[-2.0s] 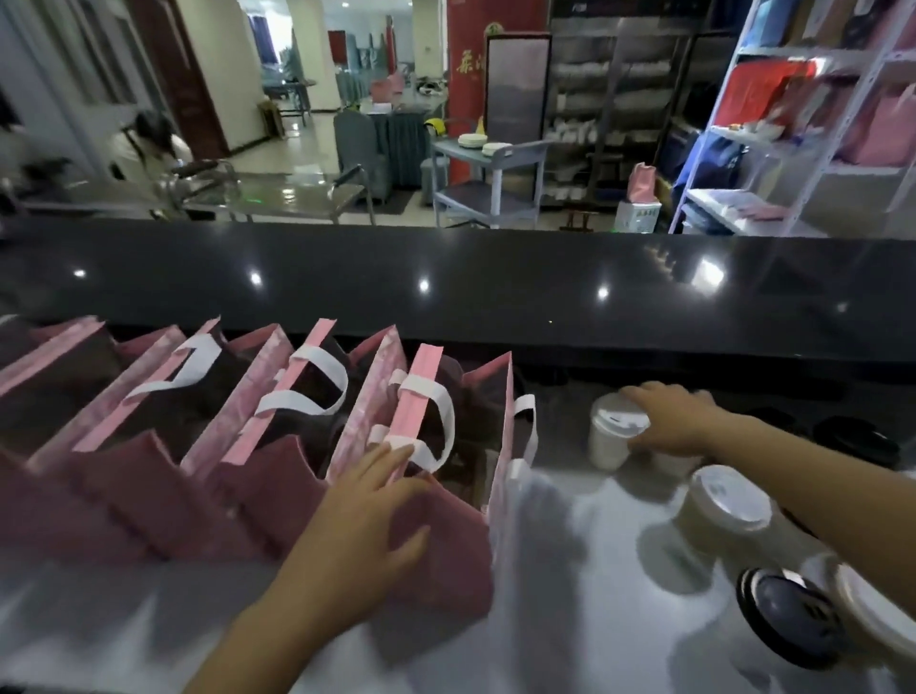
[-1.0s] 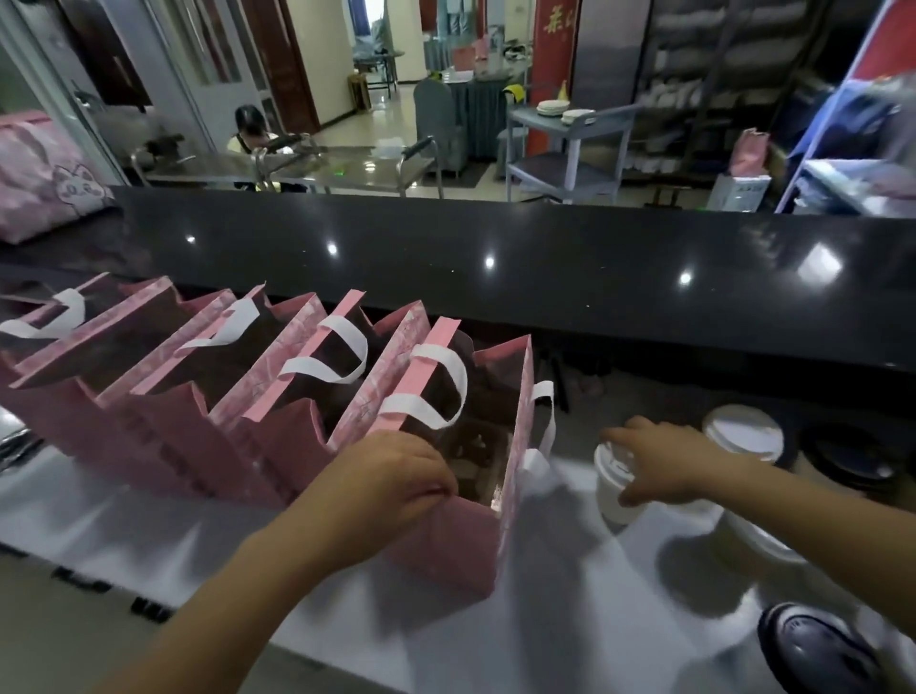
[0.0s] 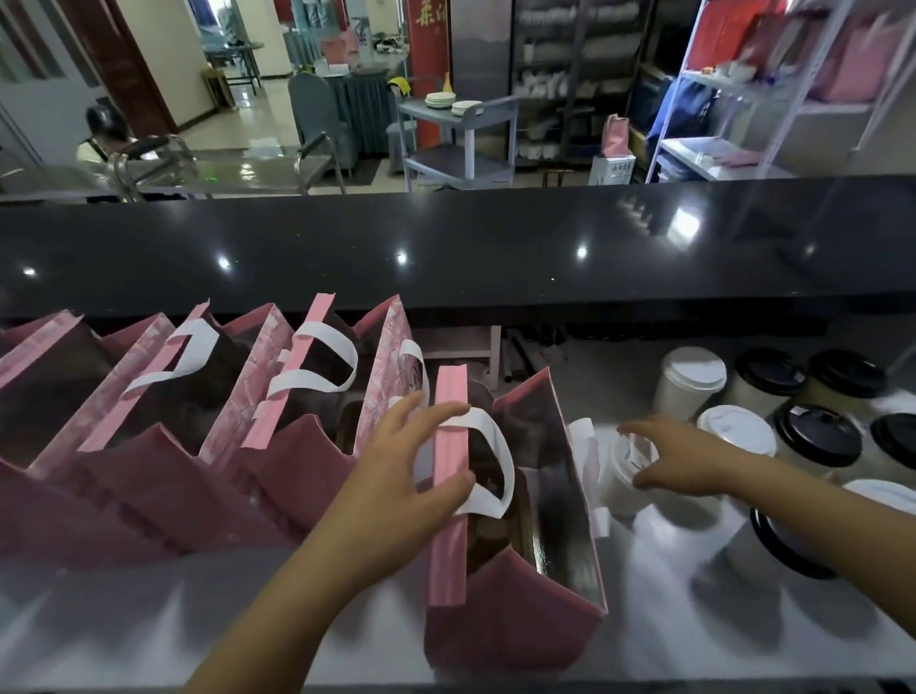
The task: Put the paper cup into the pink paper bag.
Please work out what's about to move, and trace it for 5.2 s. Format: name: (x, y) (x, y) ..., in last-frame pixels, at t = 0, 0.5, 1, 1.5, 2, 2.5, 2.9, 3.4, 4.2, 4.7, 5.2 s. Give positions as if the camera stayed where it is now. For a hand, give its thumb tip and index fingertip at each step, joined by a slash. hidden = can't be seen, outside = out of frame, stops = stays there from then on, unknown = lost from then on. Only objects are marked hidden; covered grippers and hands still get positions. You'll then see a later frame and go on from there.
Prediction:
pink paper bag with white handles: (512, 522) (504, 526) (486, 530) (507, 531) (513, 530) (516, 533) (530, 526) (584, 487) (584, 472) stops
white paper cup with white lid: (627, 472) (562, 344) (495, 469) (498, 488) (497, 488) (528, 456) stops
white paper cup with black lid: (780, 548) (780, 548) (780, 548) (780, 548) (780, 548) (780, 548) (780, 548) (780, 548) (778, 537) (802, 437) (603, 476)
left hand: (477, 471)/(476, 399) (442, 509)/(442, 448) (392, 503)/(409, 456) (391, 499)/(401, 451) (413, 508)/(405, 447) (435, 550)/(425, 447) (440, 525)/(455, 435) (541, 492)/(541, 407) (635, 591)/(612, 501) (629, 567)/(645, 530) (561, 609)/(594, 565)
right hand: (636, 480)/(621, 424) (578, 375)/(543, 285) (496, 480)/(441, 434) (502, 493)/(452, 452) (498, 486)/(458, 458) (515, 481)/(495, 431) (614, 528)/(599, 519) (667, 478)/(658, 467) (821, 574)/(750, 499) (861, 499)/(789, 400) (611, 512)/(550, 437)

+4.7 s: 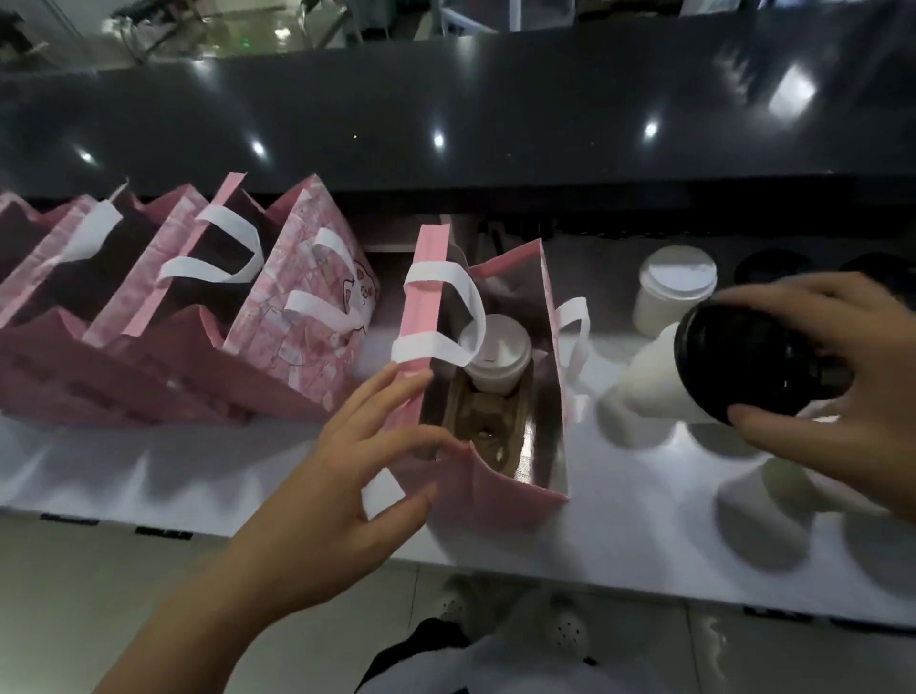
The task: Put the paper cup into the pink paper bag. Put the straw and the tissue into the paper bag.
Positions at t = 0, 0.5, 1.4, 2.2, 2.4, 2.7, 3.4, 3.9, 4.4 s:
white paper cup with black lid: (716, 366) (408, 392) (434, 432) (374, 423) hidden hidden hidden hidden hidden
left hand: (439, 491)/(466, 455) (364, 521)/(400, 484) (345, 508)/(379, 465) (363, 472)/(404, 397) (621, 614)/(686, 459) outside outside outside outside
right hand: (741, 447)/(700, 319) (416, 434)/(386, 346) (466, 445)/(436, 387) (540, 470)/(551, 388) (779, 646)/(848, 525) outside outside outside outside

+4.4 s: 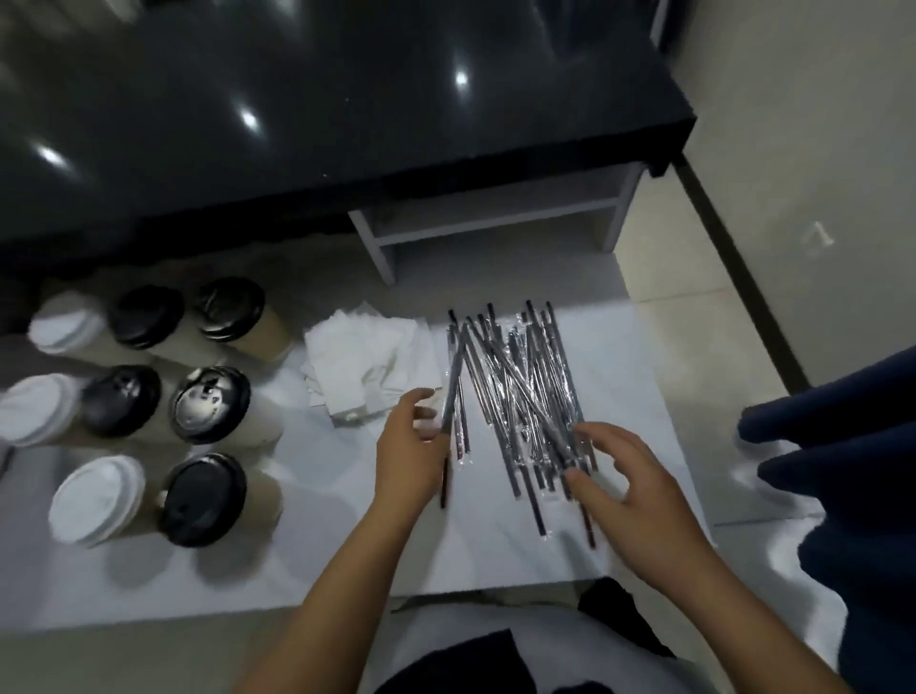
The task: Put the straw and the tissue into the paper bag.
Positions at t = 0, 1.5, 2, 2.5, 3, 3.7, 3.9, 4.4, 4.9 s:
pair of wrapped black straws: (452, 389) (529, 416) (557, 434) (543, 441) (557, 440) (558, 433) (558, 426) (541, 436) (564, 415)
white paper tissue: (351, 365) (351, 365) (346, 366) (338, 376) (435, 414) (537, 445) (530, 442) (529, 433) (551, 420)
left hand: (436, 436)/(436, 391) (425, 440)/(403, 404) (334, 391)/(336, 393) (318, 388)/(321, 386) (406, 411)/(416, 402) (503, 400)/(515, 410) (491, 393)/(503, 405) (537, 452)/(518, 377) (375, 362)/(342, 348)
right hand: (568, 472)/(566, 426) (530, 406)/(522, 391) (554, 430)/(545, 420) (541, 443)/(530, 435) (557, 442)/(538, 424) (559, 431)/(539, 414) (563, 418)/(544, 405) (541, 419)/(530, 377) (556, 401)/(551, 391)

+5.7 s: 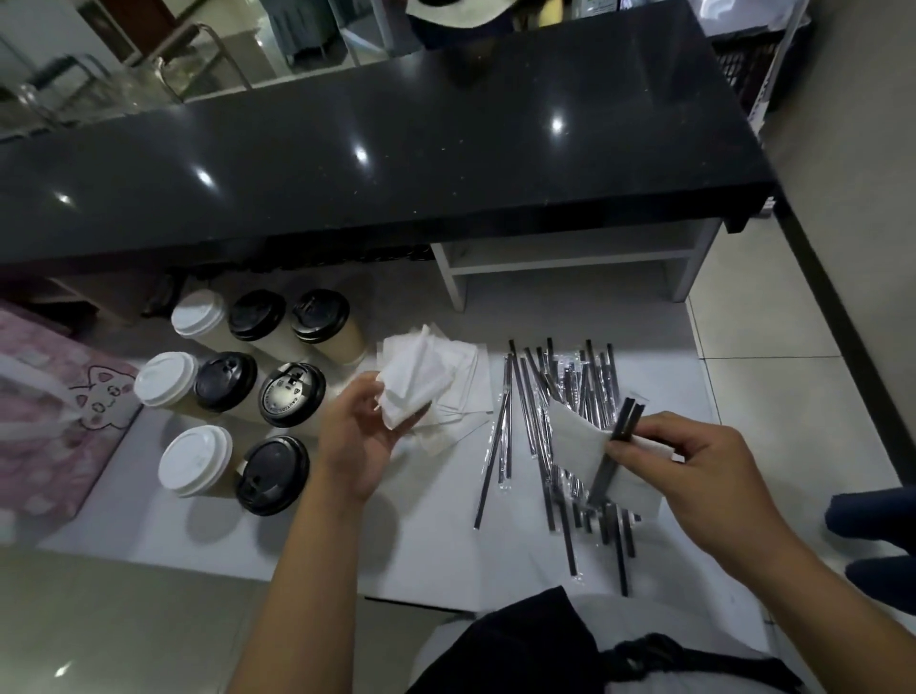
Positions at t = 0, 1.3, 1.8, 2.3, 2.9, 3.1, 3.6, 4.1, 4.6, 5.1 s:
pair of wrapped black straws: (614, 452) (624, 467) (680, 444) (638, 488) (592, 558) (519, 592) outside outside outside outside
white paper tissue: (601, 461) (598, 509) (551, 454) (625, 523) (597, 579) (526, 605) outside outside outside outside
white paper tissue: (412, 375) (617, 481) (547, 431) (631, 496) (599, 562) (528, 592) outside outside outside outside
left hand: (391, 387)/(386, 385) (590, 467)/(570, 395) (538, 438)/(540, 441) (615, 501)/(628, 470) (588, 571)/(578, 512) (518, 603)/(507, 562) outside outside outside outside
right hand: (611, 445)/(604, 430) (626, 446)/(608, 435) (689, 426)/(663, 411) (650, 458)/(629, 436) (622, 543)/(592, 527) (544, 565)/(537, 549) outside outside outside outside

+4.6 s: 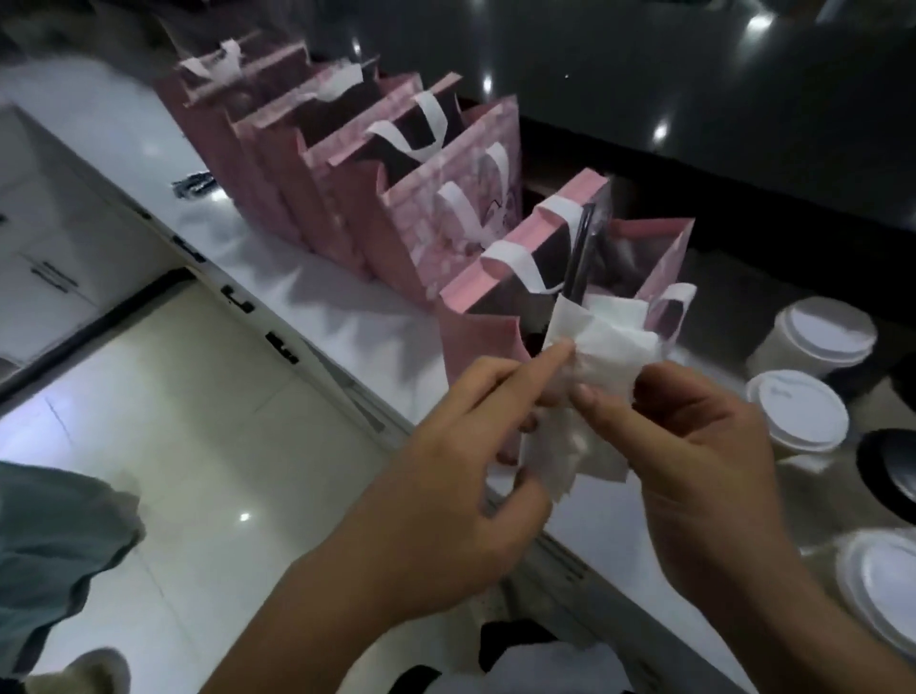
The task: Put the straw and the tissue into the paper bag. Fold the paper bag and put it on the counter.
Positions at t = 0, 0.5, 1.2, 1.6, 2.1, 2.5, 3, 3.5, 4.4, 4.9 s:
pink paper bag with white handles: (551, 301) (542, 339) (531, 329) (534, 326) (544, 340) stops
pair of wrapped black straws: (575, 279) (576, 108) hidden hidden hidden hidden hidden hidden hidden hidden
white paper tissue: (590, 398) (610, 176) (527, 296) hidden hidden hidden hidden hidden hidden hidden
white paper tissue: (594, 386) (614, 162) (527, 296) hidden hidden hidden hidden hidden hidden hidden
left hand: (543, 457)/(569, 337) (518, 295)/(551, 206) (452, 213)/(456, 172) (443, 209)/(454, 173) (501, 263)/(537, 191) outside outside outside outside (810, 449)/(809, 347)
right hand: (588, 389)/(575, 351) (625, 178)/(614, 151) (540, 279)/(529, 282) (517, 278)/(507, 270) (568, 336)/(615, 309) outside outside outside outside outside

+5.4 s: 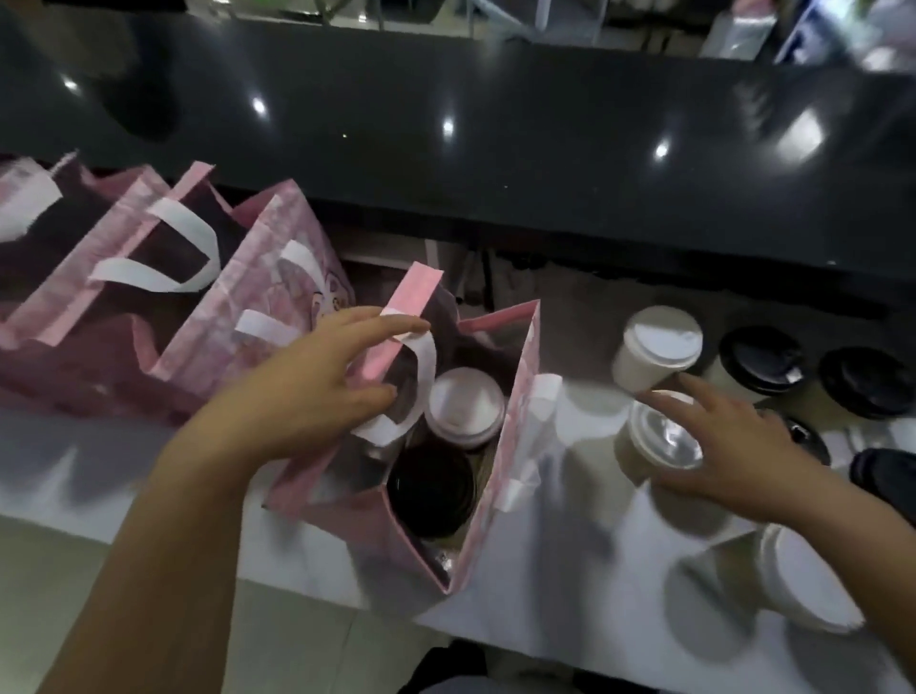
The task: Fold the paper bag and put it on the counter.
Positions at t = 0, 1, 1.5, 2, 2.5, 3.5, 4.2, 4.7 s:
pink paper bag with white handles: (429, 436) (431, 425) (441, 438) (448, 442) (441, 452) (446, 455) (453, 464) (457, 481)
left hand: (393, 389)/(433, 321) (332, 539)/(221, 426) (473, 601)/(380, 521) (373, 551)/(350, 488) (347, 531)/(356, 461) (344, 508)/(338, 445) (349, 502)/(364, 471) (344, 499)/(352, 477)
right hand: (635, 471)/(633, 382) (533, 377)/(476, 332) (534, 422)/(496, 408) (534, 378)/(480, 349) (495, 362)/(468, 364) (510, 342)/(499, 328) (530, 396)/(501, 354) (532, 393)/(493, 381)

